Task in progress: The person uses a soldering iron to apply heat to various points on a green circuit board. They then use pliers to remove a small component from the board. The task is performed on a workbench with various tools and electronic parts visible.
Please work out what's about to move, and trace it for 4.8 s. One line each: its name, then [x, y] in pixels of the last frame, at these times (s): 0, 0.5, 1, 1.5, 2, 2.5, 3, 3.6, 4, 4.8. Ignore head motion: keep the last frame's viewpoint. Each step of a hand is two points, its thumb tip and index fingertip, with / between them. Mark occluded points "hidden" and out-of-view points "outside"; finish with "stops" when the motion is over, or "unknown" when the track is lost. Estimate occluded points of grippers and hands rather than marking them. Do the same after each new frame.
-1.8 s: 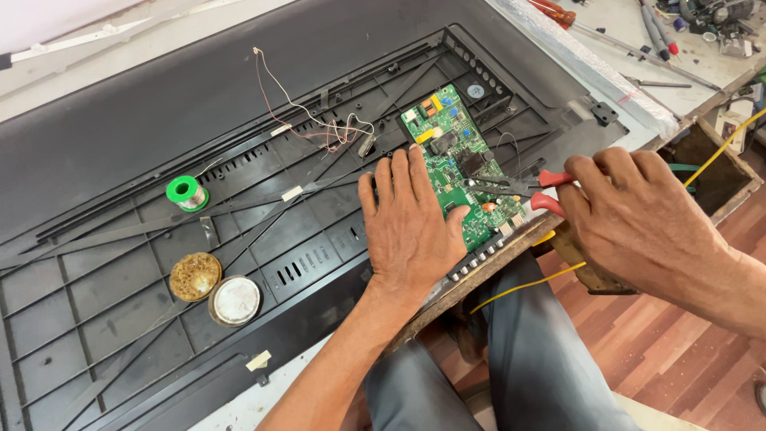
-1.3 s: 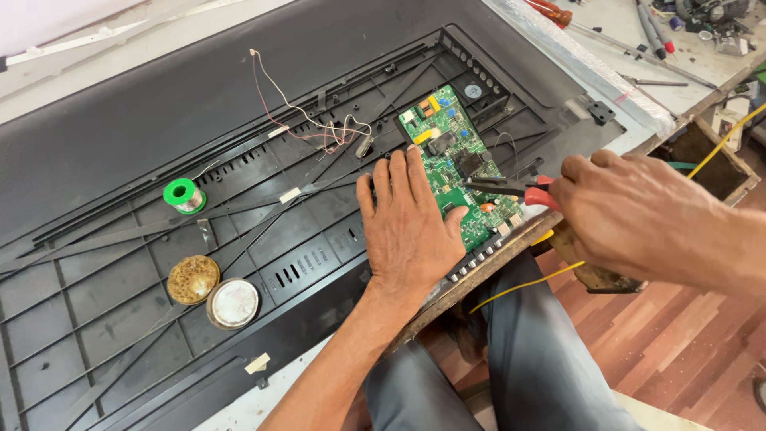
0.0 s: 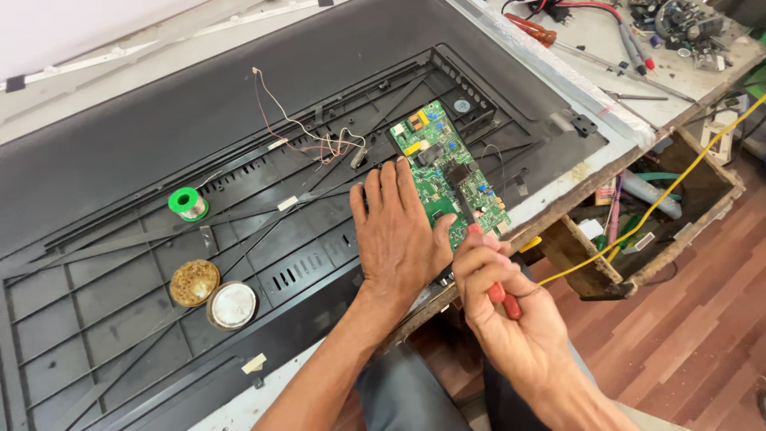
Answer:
red-handled pliers: [476, 235] [538, 214] [522, 194] [518, 194] [517, 194] [516, 194] [517, 199] [494, 233] [518, 230] [525, 208]
right hand: [507, 259]/[504, 240] [551, 244]/[559, 214] [546, 225]/[555, 191] [547, 228]/[560, 197] [545, 220]/[556, 195] [549, 214]/[557, 193] [563, 222]/[583, 221] [539, 271]/[500, 242] [532, 267]/[533, 255] [533, 235]/[537, 208]

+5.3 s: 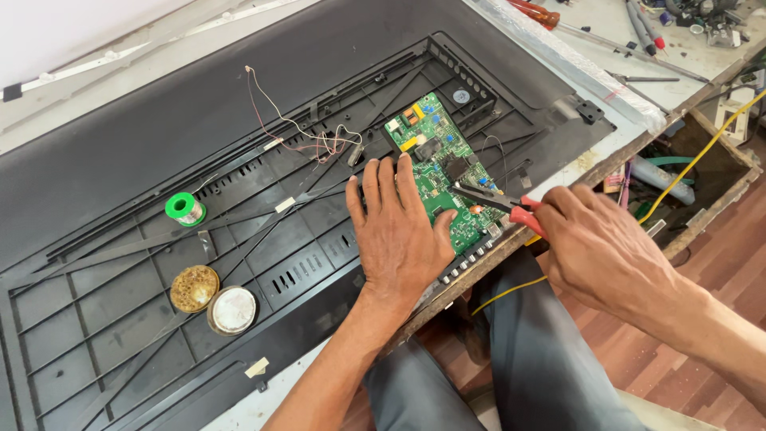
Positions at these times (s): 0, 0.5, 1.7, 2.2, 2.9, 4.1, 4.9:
red-handled pliers: [517, 210] [526, 195] [646, 49] [602, 67] [609, 66] stops
left hand: [453, 215]/[400, 160] [452, 216]/[397, 158] [443, 219]/[395, 159] [449, 214]/[435, 192] [446, 208]/[443, 187] [442, 205]/[437, 182] [438, 197]/[442, 181]
right hand: [542, 246]/[538, 218] [573, 223]/[559, 235] [650, 66]/[654, 71] [607, 92]/[612, 83] [506, 205]/[521, 169] [468, 239]/[491, 186] [467, 239]/[497, 192]

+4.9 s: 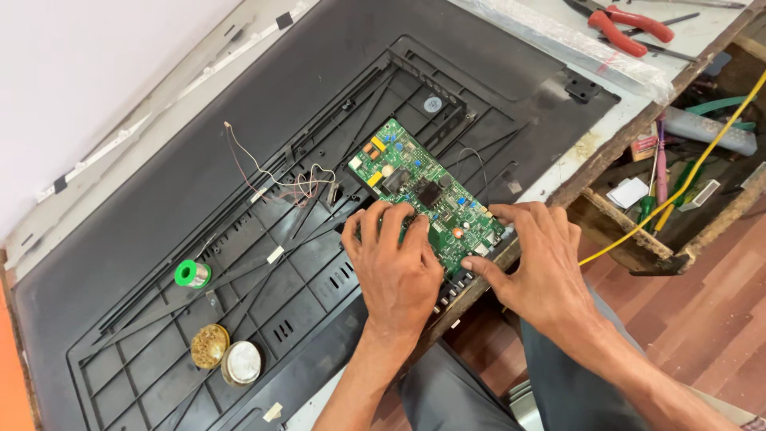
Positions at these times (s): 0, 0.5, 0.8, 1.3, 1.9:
green circuit board: [424, 202] [432, 215] [432, 216] [429, 217] [378, 225]
left hand: [422, 235]/[422, 218] [418, 239]/[424, 213] [414, 240]/[420, 211] [420, 225]/[415, 214] [374, 211]/[373, 192]
right hand: [468, 267]/[494, 211] [476, 259]/[505, 186] [475, 262]/[500, 184] [471, 262]/[505, 176] [343, 258]/[388, 139]

